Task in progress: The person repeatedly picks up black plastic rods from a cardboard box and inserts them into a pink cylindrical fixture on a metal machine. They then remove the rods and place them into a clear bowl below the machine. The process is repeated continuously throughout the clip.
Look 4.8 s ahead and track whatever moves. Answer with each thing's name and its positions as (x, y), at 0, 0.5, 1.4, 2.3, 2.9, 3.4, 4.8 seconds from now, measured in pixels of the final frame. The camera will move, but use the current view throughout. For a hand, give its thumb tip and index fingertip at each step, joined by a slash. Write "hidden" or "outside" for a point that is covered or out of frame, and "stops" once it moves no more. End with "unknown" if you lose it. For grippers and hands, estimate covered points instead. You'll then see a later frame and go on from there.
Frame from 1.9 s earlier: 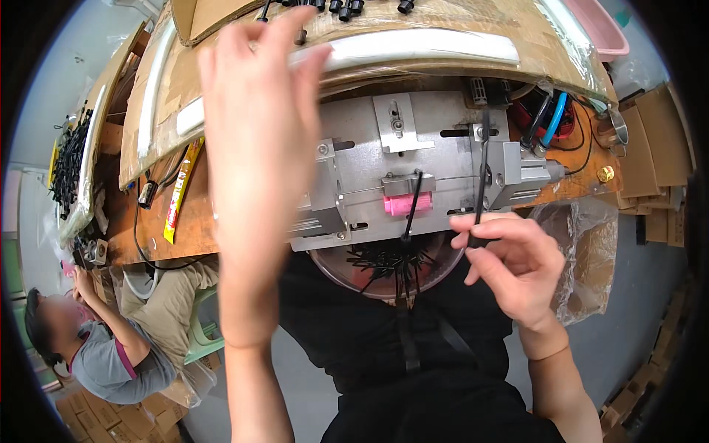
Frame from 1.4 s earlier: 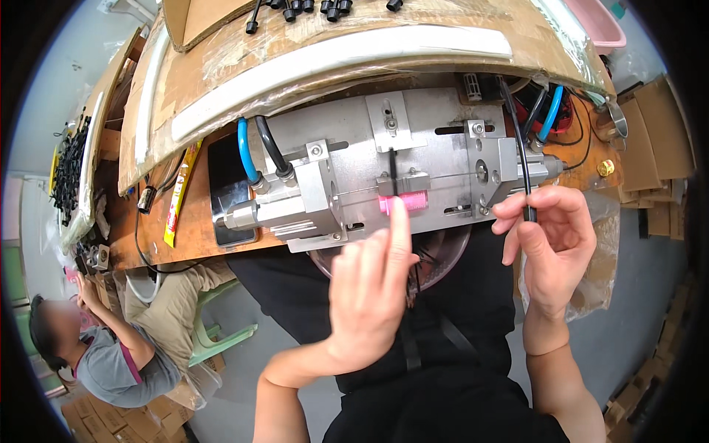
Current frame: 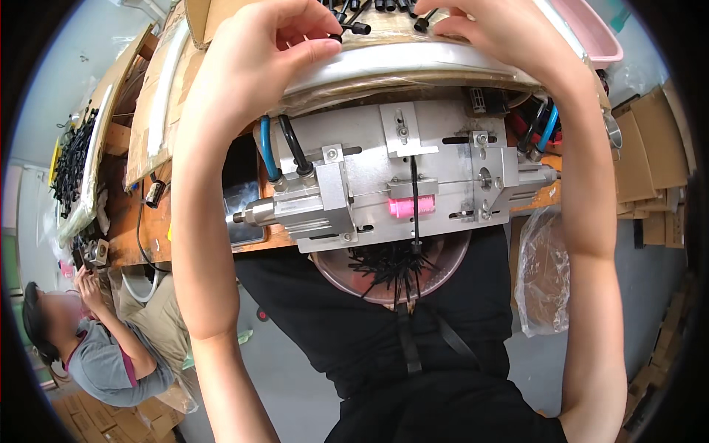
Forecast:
black plastic rod: (350, 20) (347, 13) (421, 201) hidden hidden hidden hidden
black plastic rod: (428, 17) (443, 85) (452, 197) hidden hidden hidden hidden
black plastic rod: hidden hidden (363, 31) (417, 195) hidden hidden hidden
black plastic rod: hidden hidden hidden hidden outside hidden (415, 204)
left hand: (333, 53)/(330, 33) (357, 37)/(351, 21) (375, 125)/(389, 71) (410, 255)/(422, 204) outside (323, 21)/outside (357, 38)/(365, 20)
right hand: (458, 17)/(444, 5) (482, 4)/outside (446, 252)/(456, 208) (562, 136)/(556, 107) outside outside (415, 257)/(414, 214)

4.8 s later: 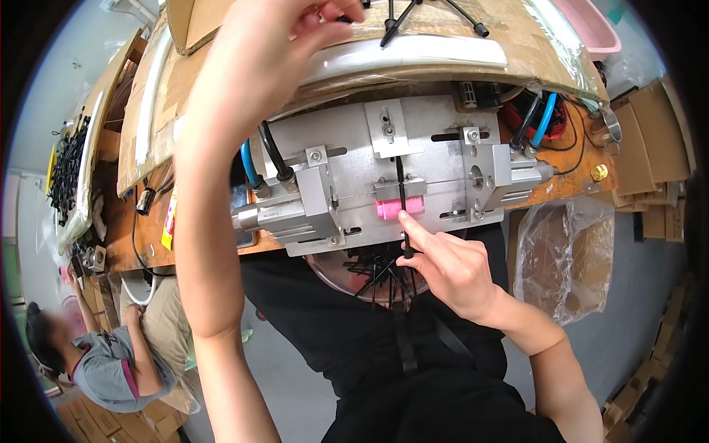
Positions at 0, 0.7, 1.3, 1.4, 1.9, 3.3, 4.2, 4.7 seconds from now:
black plastic rod: (403, 205) (442, 295) (428, 355) (417, 351) (460, 328) hidden hidden hidden
black plastic rod: (348, 16) (405, 196) (414, 218) hidden hidden hidden hidden hidden
black plastic rod: (266, 10) (266, 10) (266, 10) (266, 10) (266, 10) (266, 10) (260, 8) (292, 135)
black plastic rod: (401, 19) (401, 19) (401, 19) (401, 19) (401, 19) (401, 19) (396, 8) outside
left hand: (332, 34)/(340, 15) (399, 257)/(406, 203) (395, 309)/(408, 263) (384, 332)/(389, 283) (444, 297)/(459, 310) (377, 222)/(380, 200) (253, 43)/(250, 22) (321, 219)/(302, 148)
right hand: (405, 258)/(401, 216) (448, 344)/(448, 328) (440, 379)/(433, 371) (437, 376)/(428, 367) (456, 349)/(444, 345) (561, 112)/(550, 93) (419, 1)/outside (538, 16)/(521, 1)

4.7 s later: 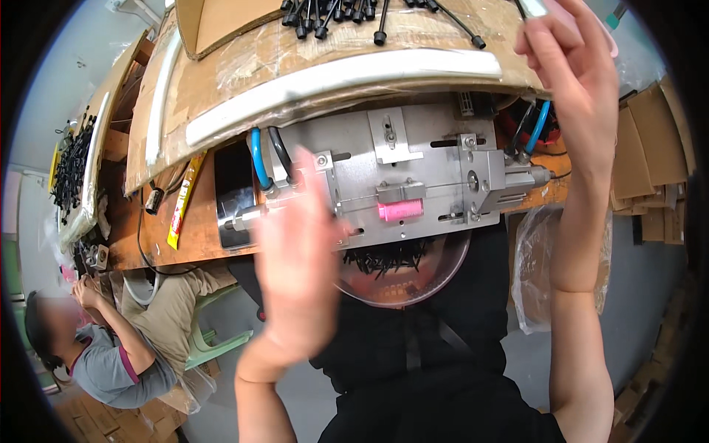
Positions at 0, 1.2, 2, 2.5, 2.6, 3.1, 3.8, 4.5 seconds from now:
black plastic rod: (521, 11) (405, 207) hidden hidden hidden hidden hidden hidden
black plastic rod: (458, 22) (458, 22) outside (574, 22) (584, 36) (422, 212) hidden hidden
black plastic rod: hidden hidden (283, 24) (283, 24) (283, 24) (295, 28) (399, 198) hidden
black plastic rod: (383, 20) (383, 20) (383, 20) (383, 20) (383, 20) (383, 20) (383, 20) (418, 208)
left hand: (326, 219)/(311, 151) (376, 275)/(371, 220) outside (400, 261)/(409, 207) (398, 260)/(408, 203) (282, 39)/(284, 12) (388, 268)/(400, 210) (332, 31)/(326, 16)
right hand: (534, 27)/(519, 12) (404, 256)/(404, 206) (474, 10)/(455, 12) (622, 57)/(588, 31) (632, 86)/(595, 49) (419, 263)/(423, 220) (414, 24)/(397, 10) (417, 258)/(421, 222)

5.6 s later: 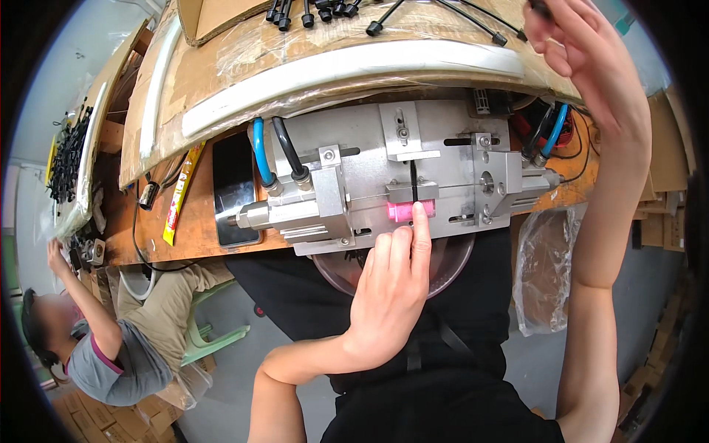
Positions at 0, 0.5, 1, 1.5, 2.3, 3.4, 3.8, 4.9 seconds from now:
black plastic rod: (539, 7) (431, 210) (408, 204) hidden hidden hidden hidden hidden
black plastic rod: hidden hidden (258, 38) (416, 201) hidden hidden hidden hidden
black plastic rod: (494, 17) (494, 17) (494, 17) (494, 17) (411, 207) hidden hidden hidden
black plastic rod: (389, 13) (389, 13) (389, 13) (389, 13) (353, 22) (412, 200) hidden hidden
black plastic rod: (471, 19) (471, 19) (471, 19) (471, 19) (471, 19) (538, 25) (566, 32) hidden
black plastic rod: hidden hidden hidden hidden hidden (497, 29) (497, 29) (481, 22)
black plastic rod: hidden hidden hidden hidden hidden (309, 25) (309, 25) (403, 196)
left hand: (408, 257)/(418, 204) (318, 15)/outside (248, 61)/(251, 35) (407, 262)/(418, 209) (320, 54)/(337, 36) (404, 261)/(414, 206) (404, 258)/(420, 201) (396, 262)/(405, 208)
right hand: outside (428, 262)/(432, 218) (449, 158)/(428, 113) outside (409, 258)/(410, 211) (498, 10)/(495, 8) (579, 60)/(566, 49) (503, 38)/(500, 26)

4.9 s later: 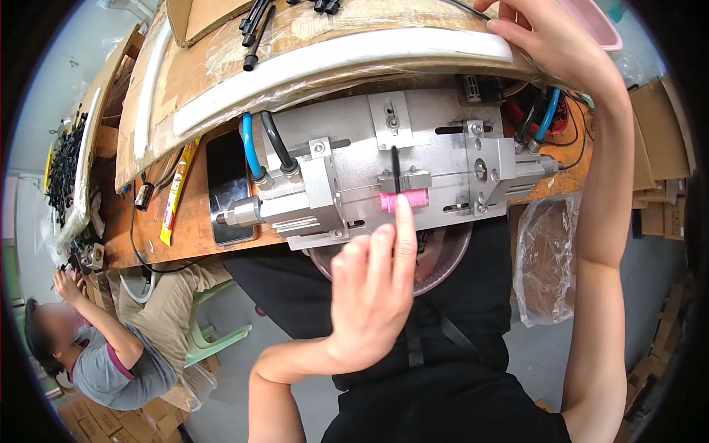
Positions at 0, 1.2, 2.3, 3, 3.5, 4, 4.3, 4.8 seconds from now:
black plastic rod: (471, 10) (401, 202) hidden hidden hidden hidden hidden hidden
black plastic rod: hidden (263, 120) (406, 189) (409, 219) hidden hidden hidden hidden
black plastic rod: hidden hidden (314, 11) (330, 23) (352, 64) (410, 187) (408, 195) hidden
black plastic rod: hidden hidden (396, 24) (363, 28) (470, 12) (582, 29) (456, 191) (400, 198)
black plastic rod: hidden hidden (300, 24) (300, 24) (300, 24) (300, 24) (300, 24) (261, 40)
left hand: (393, 254)/(399, 197) (260, 134)/(264, 97) (405, 249)/(411, 197) (324, 30)/(337, 12) (343, 143)/(354, 117) (403, 247)/(414, 194) (365, 210)/(389, 144) (237, 110)/(260, 51)
right hand: (493, 26)/(490, 14) (422, 131)/(407, 96) outside (383, 17)/(378, 18) outside (609, 87)/(587, 50) (450, 240)/(460, 195) (409, 260)/(396, 210)

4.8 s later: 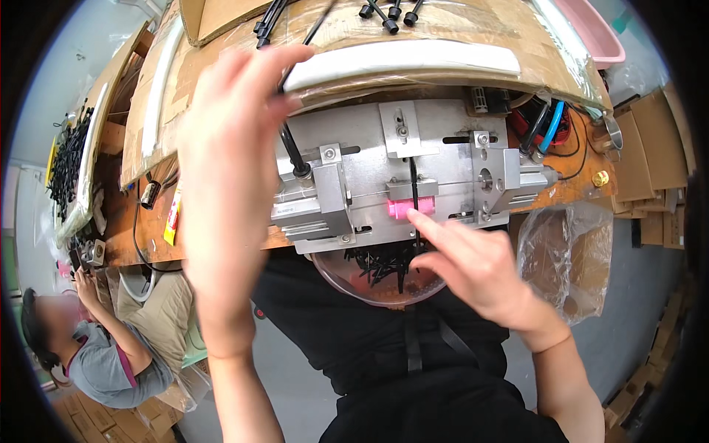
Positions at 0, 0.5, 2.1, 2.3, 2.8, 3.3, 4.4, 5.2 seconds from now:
black plastic rod: (308, 40) (425, 190) hidden hidden hidden hidden hidden hidden
black plastic rod: hidden (458, 38) (544, 54) (474, 195) (427, 197) (415, 192) hidden hidden
black plastic rod: hidden (296, 22) (296, 22) (296, 22) (326, 11) (331, 93) hidden hidden
black plastic rod: hidden hidden hidden hidden hidden hidden (364, 16) (385, 111)
left hand: (274, 103)/(302, 50) (428, 248)/(430, 195) (426, 249)/(425, 198) (359, 129)/(372, 79) (291, 35)/(297, 22) (321, 161)/(332, 139) (369, 33)/(362, 18) (384, 214)/(398, 150)
right hand: (421, 260)/(413, 211) outside (528, 104)/(518, 63) (469, 243)/(475, 201) (434, 246)/(426, 208) outside (422, 250)/(423, 206) outside

